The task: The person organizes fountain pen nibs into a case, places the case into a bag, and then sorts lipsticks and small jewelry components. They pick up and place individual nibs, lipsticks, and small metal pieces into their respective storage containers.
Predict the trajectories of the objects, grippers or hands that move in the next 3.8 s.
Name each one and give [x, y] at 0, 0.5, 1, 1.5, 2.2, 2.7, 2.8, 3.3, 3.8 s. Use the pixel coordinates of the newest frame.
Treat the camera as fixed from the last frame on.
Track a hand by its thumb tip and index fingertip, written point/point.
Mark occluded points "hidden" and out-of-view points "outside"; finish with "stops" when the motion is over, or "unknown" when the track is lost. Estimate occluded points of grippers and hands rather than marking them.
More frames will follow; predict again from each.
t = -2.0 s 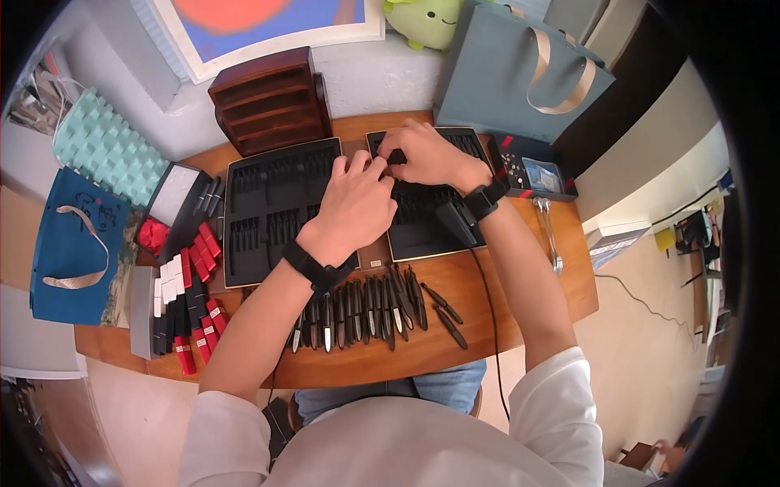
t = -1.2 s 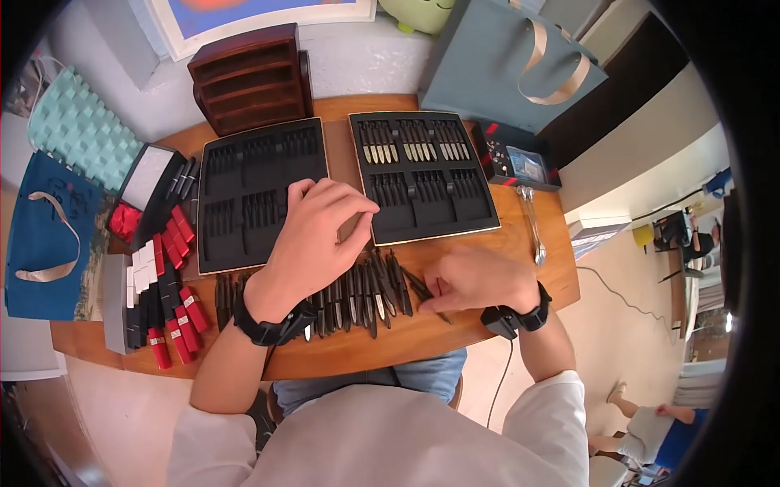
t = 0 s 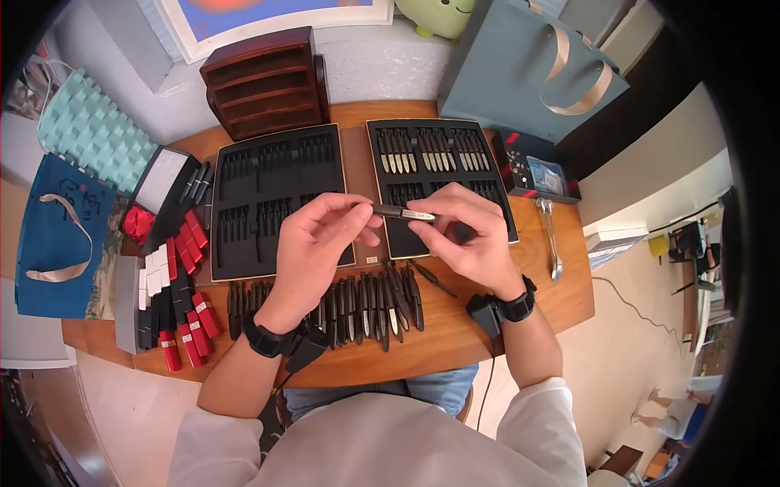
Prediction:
dark fountain pen nib section: [403, 213] [398, 207] [398, 207] [402, 203] [451, 196] [519, 206] [515, 207] [514, 213] [507, 213]
left hand: [365, 214]/[371, 204] [361, 216]/[363, 194] [362, 218]/[364, 195] [351, 205]/[367, 202] [371, 235]/[372, 222] [401, 252]/[400, 233] [408, 243]/[407, 225] [487, 223]/[501, 203] [483, 223]/[494, 207]
right hand: [418, 228]/[412, 206] [423, 222]/[417, 204] [425, 221]/[418, 203] [445, 201]/[420, 186] [445, 200]/[441, 186] [518, 210]/[513, 197] [516, 210]/[510, 198] [511, 228]/[509, 216] [513, 222]/[514, 214]

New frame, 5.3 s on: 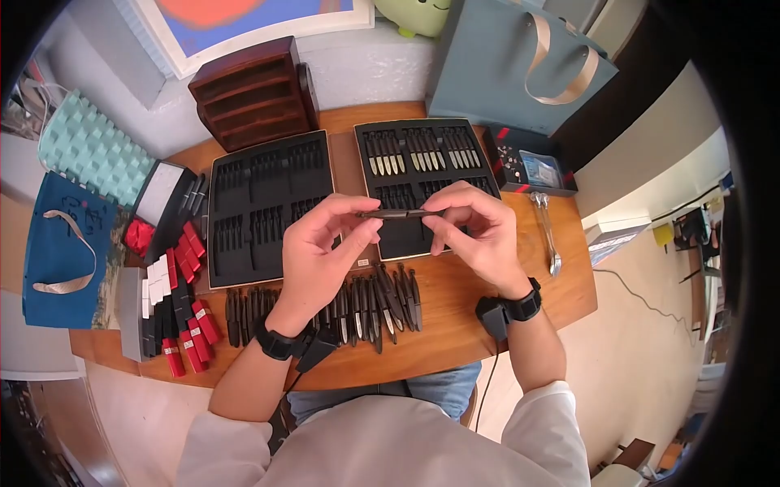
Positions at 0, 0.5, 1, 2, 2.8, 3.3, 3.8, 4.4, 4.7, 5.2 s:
dark fountain pen nib section: [400, 214] [399, 204] [402, 206] [397, 231] [491, 210] [494, 207] [491, 208] stops
dark fountain pen nib section: [414, 298] [414, 298] [414, 298] [414, 298] [414, 298] [414, 298] [414, 298] [408, 258] [404, 222] [402, 209]
left hand: [376, 228]/[377, 204] [364, 219]/[369, 201] [353, 210]/[367, 197] [371, 221]/[372, 215] [469, 211]/[482, 194] [464, 211]/[482, 197] [446, 202]/[457, 188] [389, 245]/[400, 231] [366, 216]/[373, 209] [358, 217]/[370, 202]
right hand: [429, 226]/[427, 208] [436, 216]/[425, 204] [445, 205]/[424, 201] [414, 250]/[406, 225] [492, 215]/[496, 214] [504, 219]/[499, 216] [472, 249]/[470, 243] [427, 277]/[428, 268] [421, 241]/[407, 217] [425, 224]/[420, 205]

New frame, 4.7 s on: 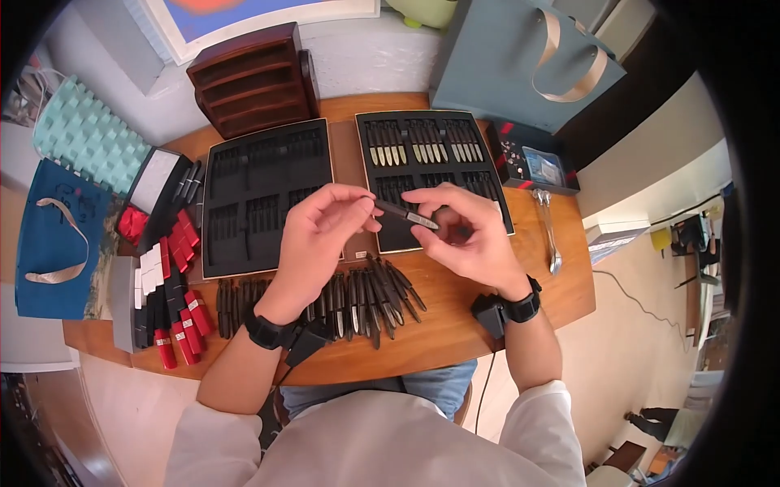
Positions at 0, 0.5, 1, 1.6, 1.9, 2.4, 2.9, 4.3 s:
dark fountain pen nib section: [406, 214] [404, 200] [406, 195] [411, 226] [501, 189] [507, 196] [499, 206] [492, 205]
left hand: [366, 207]/[374, 199] [359, 207]/[371, 192] [359, 202]/[368, 187] [372, 214]/[379, 211] [381, 225]/[383, 220] [442, 223]/[437, 213] [457, 209]/[478, 189] [373, 230]/[385, 221]
right hand: [423, 234]/[409, 208] [427, 217]/[423, 197] [435, 209]/[423, 188] [423, 238]/[413, 220] [492, 197]/[490, 184] [504, 196]/[501, 189] [496, 215]/[491, 206] [421, 292]/[429, 282]

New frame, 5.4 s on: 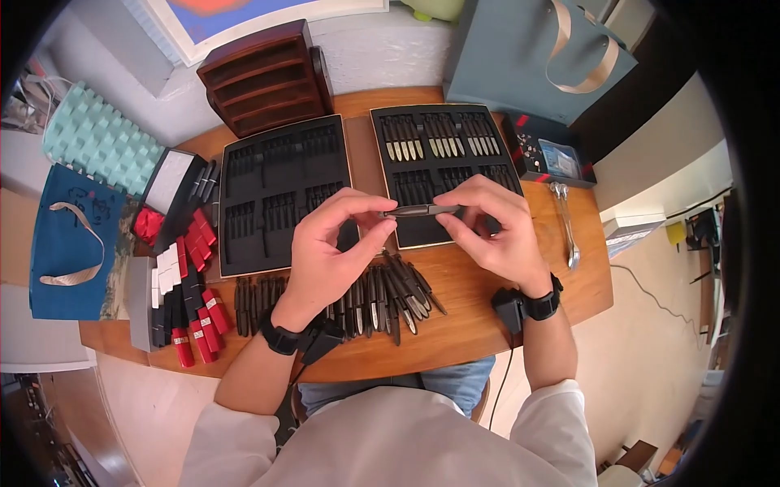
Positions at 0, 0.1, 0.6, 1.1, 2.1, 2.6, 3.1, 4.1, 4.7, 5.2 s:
dark fountain pen nib section: [420, 211] [415, 211] [423, 229] [511, 187] [501, 200] stops
dark fountain pen nib section: [427, 289] [427, 289] [427, 289] [427, 289] [427, 289] [427, 289] [425, 276] [422, 222] [468, 226] [500, 196]
left hand: [390, 228]/[394, 206] [387, 225]/[392, 204] [386, 218]/[394, 219] [389, 214]/[391, 215] [475, 208]/[490, 192] [472, 196]/[489, 181] [388, 237]/[405, 223] [381, 223]/[388, 228] [398, 238]/[400, 238] [405, 225]/[407, 224]
right hand: [448, 220]/[441, 203] [449, 219]/[439, 203] [452, 234]/[446, 222] [512, 188]/[513, 181] [514, 209]/[508, 203] [502, 218]/[500, 213] [442, 294]/[456, 285] [440, 241]/[429, 213] [463, 227]/[460, 221] [499, 197]/[499, 190]

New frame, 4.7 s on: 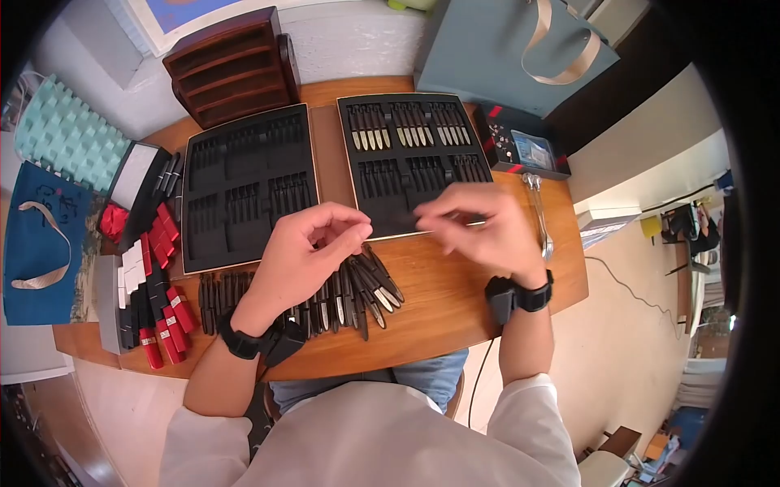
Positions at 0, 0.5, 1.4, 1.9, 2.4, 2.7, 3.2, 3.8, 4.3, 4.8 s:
dark fountain pen nib section: [436, 217] [471, 186] [461, 192] stops
dark fountain pen nib section: hidden hidden hidden hidden [371, 269] [370, 252] [376, 208] [385, 201] [381, 199] [380, 195]
left hand: [362, 230]/[365, 229] [370, 216]/[371, 214] [430, 198]/[448, 179] [409, 192]/[430, 179] [335, 232]/[350, 230] [346, 240]/[360, 230] [344, 220]/[351, 198] [343, 219]/[348, 197] [341, 217]/[347, 194] [324, 197]/[339, 189]
right hand: [431, 217]/[428, 211] [469, 187]/[470, 180] [474, 202]/[467, 188] [482, 182]/[481, 174] [388, 280]/[399, 270] [395, 259]/[396, 248] [405, 223]/[394, 203] [414, 211]/[412, 187] [414, 208]/[411, 190] [420, 210]/[409, 184]

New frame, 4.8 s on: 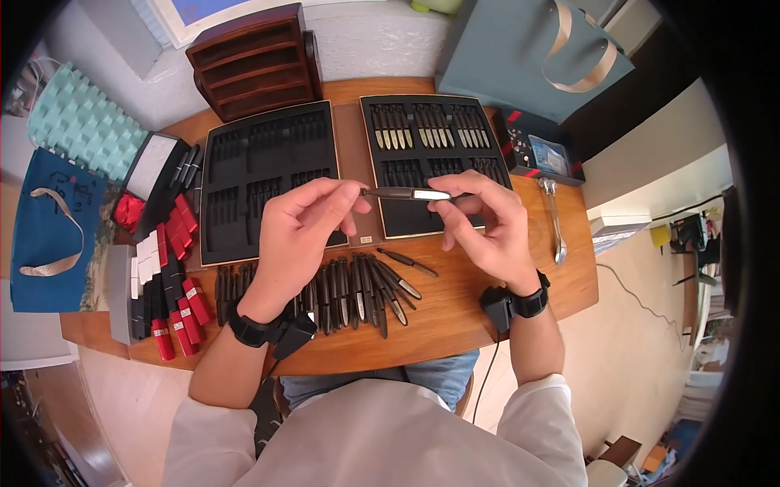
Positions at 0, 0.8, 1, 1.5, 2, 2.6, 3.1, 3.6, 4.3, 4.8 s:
dark fountain pen nib section: [408, 194] [491, 175] [485, 175] [470, 191] stops
dark fountain pen nib section: [407, 261] [407, 261] [407, 261] [407, 261] [407, 261] [398, 261] [407, 204] [408, 197] [406, 195] [410, 205]
left hand: [352, 193]/[366, 186] [371, 210]/[375, 210] [372, 211]/[376, 211] [436, 209]/[450, 184] [444, 201]/[456, 175] [383, 226]/[396, 217] [371, 218]/[384, 198] [362, 213]/[373, 190] [356, 206]/[368, 189] [353, 198]/[370, 199]
right hand: [444, 209]/[434, 184] [482, 176]/[483, 162] [478, 179]/[476, 167] [473, 198]/[469, 185] [477, 205]/[474, 199] [425, 275]/[429, 265] [430, 218]/[427, 199] [438, 211]/[431, 191] [442, 208]/[434, 190] [467, 193]/[435, 194]

